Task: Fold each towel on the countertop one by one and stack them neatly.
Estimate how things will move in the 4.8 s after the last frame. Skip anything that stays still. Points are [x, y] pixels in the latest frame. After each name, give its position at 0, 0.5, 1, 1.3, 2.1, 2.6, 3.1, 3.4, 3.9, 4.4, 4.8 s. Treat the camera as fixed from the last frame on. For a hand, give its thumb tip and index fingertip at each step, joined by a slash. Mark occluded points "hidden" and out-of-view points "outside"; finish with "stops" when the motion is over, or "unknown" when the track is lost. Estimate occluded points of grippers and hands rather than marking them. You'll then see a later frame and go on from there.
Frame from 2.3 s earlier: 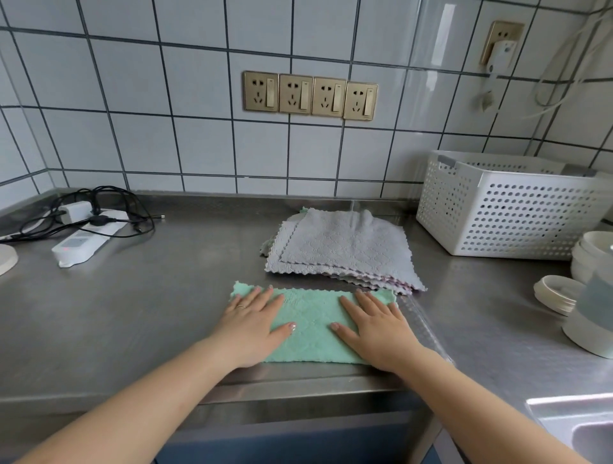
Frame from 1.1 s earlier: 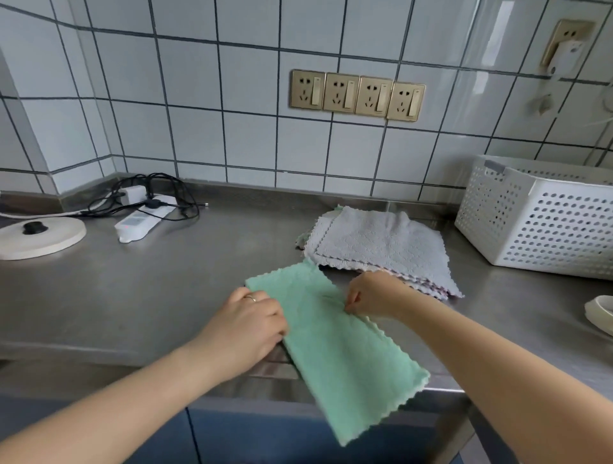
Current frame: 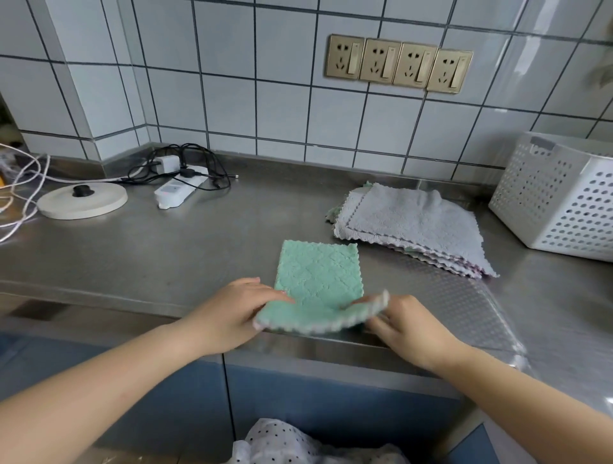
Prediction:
mint green towel: [319, 292] [322, 275] [323, 272] [323, 273] [321, 272] [323, 270] [276, 239] [258, 217] [257, 214] stops
left hand: [273, 316]/[291, 306] [293, 265]/[298, 242] [296, 259]/[300, 246] [296, 262]/[299, 254] [314, 266]/[308, 243] [300, 293]/[319, 274] [245, 249]/[269, 238] [228, 223]/[252, 212] [232, 223]/[257, 211] [360, 221]/[372, 222] [376, 227]/[383, 226]
right hand: [354, 312]/[358, 320] [349, 269]/[366, 283] [350, 265]/[354, 278] [345, 277]/[359, 262] [328, 269]/[334, 251] [352, 303]/[349, 277] [298, 259]/[295, 244] [277, 232]/[276, 222] [283, 236]/[281, 224] [412, 245]/[404, 238] [437, 243]/[425, 241]

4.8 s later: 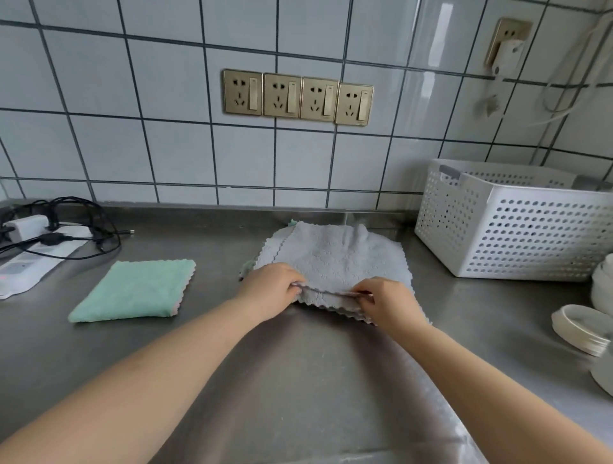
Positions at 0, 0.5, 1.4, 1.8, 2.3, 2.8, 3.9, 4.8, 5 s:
purple and gray towel: [340, 260] [338, 254] [301, 414] [305, 397] [312, 374] [310, 358] [304, 356] [299, 357] [298, 353]
left hand: [295, 284]/[305, 280] [283, 249]/[300, 246] [222, 418]/[235, 414] [215, 365]/[224, 363] [208, 351]/[205, 352] [211, 316]/[213, 299] [287, 359]/[287, 327] [321, 423]/[314, 408] [301, 445]/[296, 436]
right hand: [363, 295]/[351, 292] [391, 273]/[376, 264] [401, 454]/outside [432, 400]/[412, 398] [406, 337]/[406, 327] [397, 321]/[389, 313] [295, 351]/[295, 326] [323, 327]/[310, 324] [307, 322]/[294, 326]

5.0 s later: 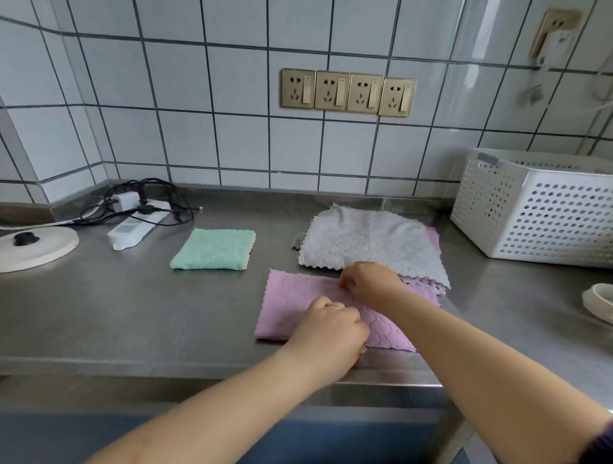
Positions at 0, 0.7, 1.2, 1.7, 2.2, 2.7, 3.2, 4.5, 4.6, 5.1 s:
purple and gray towel: [343, 304] [320, 356] [312, 360] [314, 336] [316, 321] [317, 321] [317, 322] [318, 311] [318, 312] [325, 314]
left hand: [349, 364]/[345, 356] [262, 343]/[266, 347] [252, 390]/[291, 352] [291, 357]/[283, 367] [286, 305]/[276, 265] [285, 291]/[286, 287] [285, 292]/[282, 288] [284, 296]/[289, 277] [280, 299]/[287, 300] [325, 305]/[316, 277]
right hand: [351, 280]/[339, 284] [347, 332]/[352, 332] [387, 398]/[347, 360] [364, 354]/[359, 373] [344, 313]/[352, 283] [346, 297]/[350, 289] [344, 290]/[342, 286] [344, 278]/[349, 279] [345, 279]/[348, 279] [339, 277]/[338, 263]

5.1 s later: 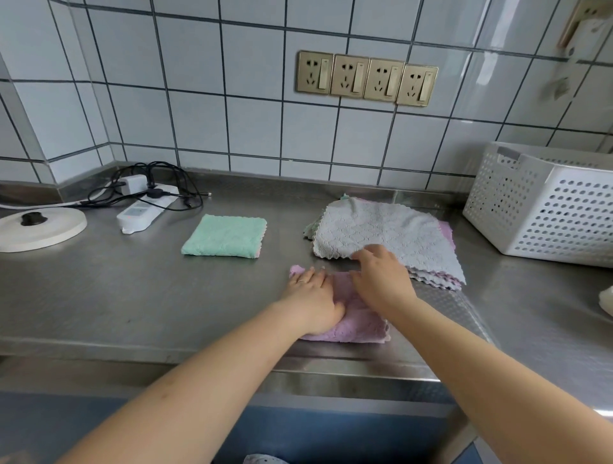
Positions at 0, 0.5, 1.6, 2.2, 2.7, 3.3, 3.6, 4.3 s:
purple and gray towel: [340, 305] [336, 309] [281, 269] [223, 221] [225, 228] [228, 228] [237, 228] [228, 230]
left hand: [341, 296]/[330, 268] [322, 293]/[317, 268] [254, 245]/[259, 227] [198, 212]/[204, 203] [201, 221]/[203, 213] [220, 228]/[217, 216] [227, 223]/[226, 212] [354, 259]/[360, 243]
right hand: [355, 269]/[353, 254] [345, 297]/[351, 277] [307, 269]/[320, 228] [250, 218]/[251, 207] [250, 223]/[256, 209] [229, 229]/[243, 219] [253, 232]/[251, 227] [394, 256]/[391, 256]

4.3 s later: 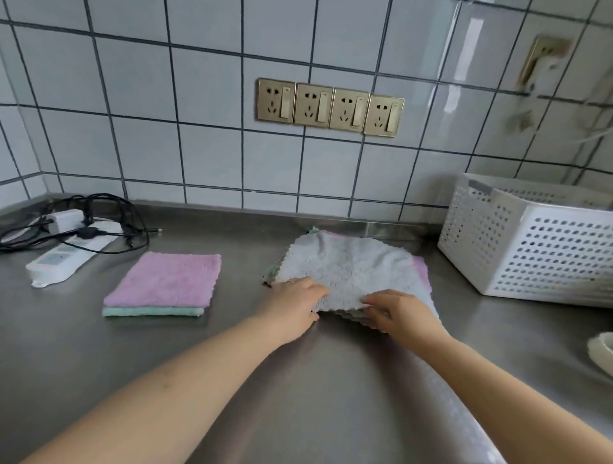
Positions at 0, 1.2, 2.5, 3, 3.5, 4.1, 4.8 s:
purple and gray towel: [352, 273] [331, 344] [323, 379] [325, 375] [323, 375] [320, 377] [314, 373]
left hand: [319, 311]/[327, 290] [263, 374]/[233, 383] [221, 348]/[216, 329] [226, 343]/[220, 326] [298, 374]/[304, 338] [280, 377]/[269, 334] outside
right hand: [364, 308]/[362, 306] [406, 370]/[439, 387] [409, 347]/[422, 365] [408, 349]/[412, 353] [304, 377]/[302, 346] [365, 376]/[377, 339] [335, 349]/[320, 349]

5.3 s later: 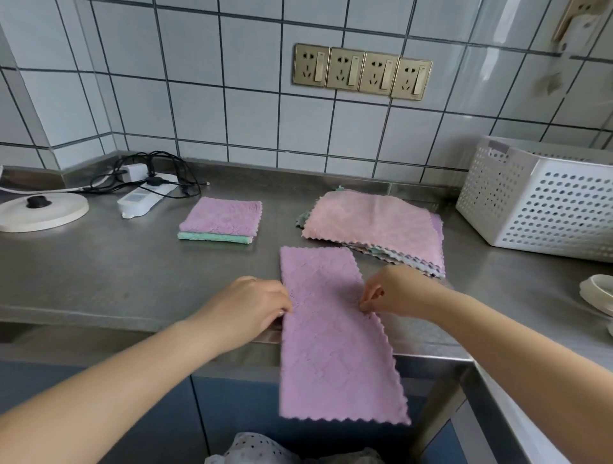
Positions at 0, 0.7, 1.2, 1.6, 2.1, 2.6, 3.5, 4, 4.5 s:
purple and gray towel: [331, 323] [318, 331] [328, 285] [327, 286] [327, 284] [326, 286] [327, 283] [327, 287] [326, 282]
left hand: [280, 314]/[289, 318] [260, 347]/[296, 321] [298, 278]/[301, 266] [301, 277]/[301, 244] [300, 277]/[296, 281] [294, 250]/[302, 259] [306, 243]/[312, 235] [336, 282]/[333, 256] [312, 278]/[295, 249]
right hand: [359, 307]/[359, 306] [372, 365]/[340, 332] [358, 284]/[358, 290] [357, 282]/[374, 255] [359, 279]/[351, 273] [351, 262]/[352, 263] [351, 252]/[354, 251] [326, 260]/[321, 248] [351, 277]/[362, 258]

